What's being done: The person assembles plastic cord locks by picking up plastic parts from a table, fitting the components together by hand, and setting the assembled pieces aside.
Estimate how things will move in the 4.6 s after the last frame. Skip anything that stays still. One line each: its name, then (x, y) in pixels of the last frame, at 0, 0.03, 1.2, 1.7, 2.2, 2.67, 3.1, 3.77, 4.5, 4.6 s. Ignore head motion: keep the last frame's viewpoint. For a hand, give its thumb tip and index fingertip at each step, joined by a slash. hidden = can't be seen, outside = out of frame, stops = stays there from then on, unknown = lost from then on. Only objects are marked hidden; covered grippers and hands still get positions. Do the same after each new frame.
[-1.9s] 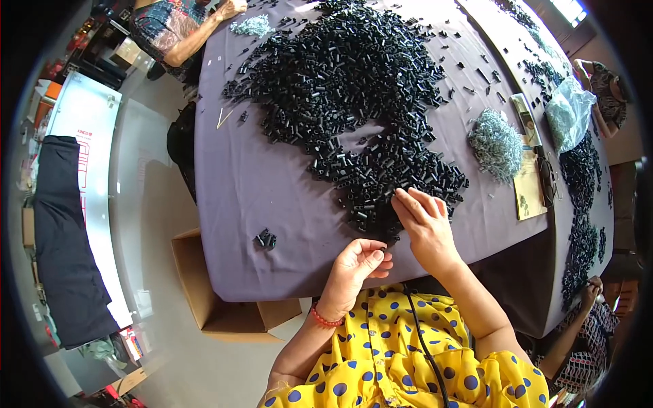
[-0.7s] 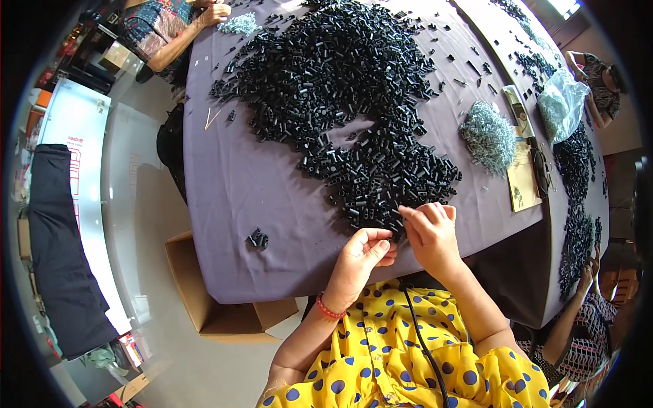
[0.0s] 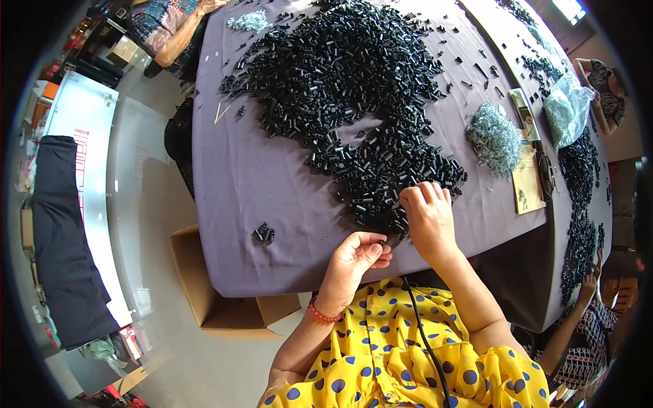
right hand: (404, 202)/(406, 197) (405, 204)/(408, 199) (407, 237)/(401, 236) (405, 235)/(401, 236) (403, 236)/(397, 237) (402, 235)/(394, 236) (397, 239)/(391, 240) (396, 247)/(394, 241) stops

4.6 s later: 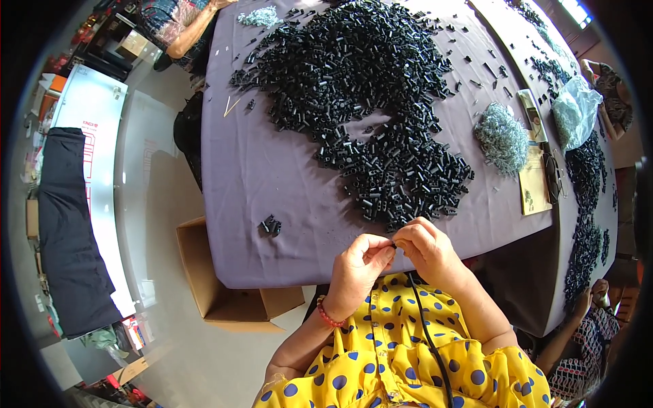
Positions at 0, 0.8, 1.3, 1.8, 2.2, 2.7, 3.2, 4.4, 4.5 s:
left hand: (389, 250)/(389, 244) (385, 246)/(388, 242) (380, 244)/(389, 242) (380, 242)/(376, 227) (382, 245)/(383, 231) (381, 246)/(386, 232) (370, 242)/(365, 224) (360, 219)/(356, 214) (361, 220)/(358, 214)
right hand: (400, 243)/(400, 238) (401, 242)/(396, 234) (390, 261)/(392, 232) (383, 262)/(392, 236) (382, 264)/(389, 239) (382, 266)/(389, 240) (386, 260)/(390, 220) (401, 246)/(393, 235) (401, 246)/(394, 235)

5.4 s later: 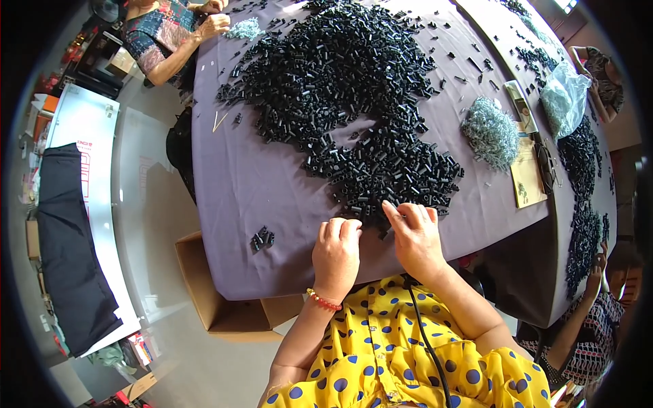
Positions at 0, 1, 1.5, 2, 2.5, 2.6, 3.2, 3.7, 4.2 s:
black plastic cord lock housing: hidden hidden (373, 242) (378, 244) (382, 246) (382, 246) (370, 249) (362, 251) (361, 249)
left hand: (358, 232)/(356, 224) (358, 238)/(356, 233) (370, 246)/(373, 234) (370, 245)/(377, 237) (376, 247)/(380, 240) (375, 247)/(380, 240) (364, 250)/(370, 239) (357, 252)/(364, 240) (356, 248)/(362, 238)
right hand: (400, 229)/(385, 207) (489, 185)/(494, 184) (489, 183)/(493, 186) (403, 235)/(405, 231) (393, 241)/(393, 239) (393, 241)/(394, 240) (402, 238)/(399, 230) (400, 246)/(384, 223) (401, 245)/(379, 225)

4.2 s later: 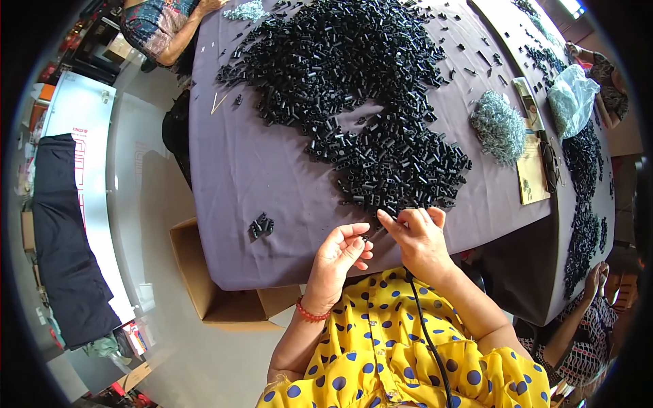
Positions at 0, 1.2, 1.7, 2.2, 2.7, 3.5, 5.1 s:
black plastic cord lock housing: (364, 240) hidden (364, 237) (367, 237) (372, 238) (378, 241) (381, 244)
right hand: (405, 237)/(383, 215) (393, 222)/(390, 216) (386, 221)/(385, 213) (395, 224)/(399, 218) (405, 227)/(401, 221) (404, 229)/(398, 221) (398, 235)/(394, 232)

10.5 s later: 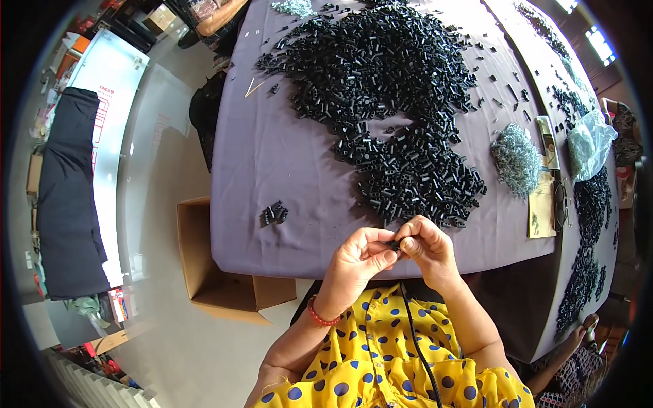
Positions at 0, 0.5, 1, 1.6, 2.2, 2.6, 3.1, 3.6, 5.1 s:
black plastic cord lock housing: (394, 246) (395, 247) (395, 246) (394, 245) (393, 246) (393, 248) (396, 259) (393, 257) hidden
left hand: (391, 252)/(392, 236) (391, 252)/(393, 237) (390, 255)/(387, 246) (387, 252)/(386, 246) (386, 246)/(388, 234) (386, 249)/(387, 235) (386, 253)/(392, 235) (385, 253)/(391, 233) (372, 251)/(368, 227)
right hand: (401, 240)/(399, 239) (403, 241)/(401, 238) (400, 242)/(404, 239) (394, 262)/(397, 236) (391, 263)/(397, 236) stops

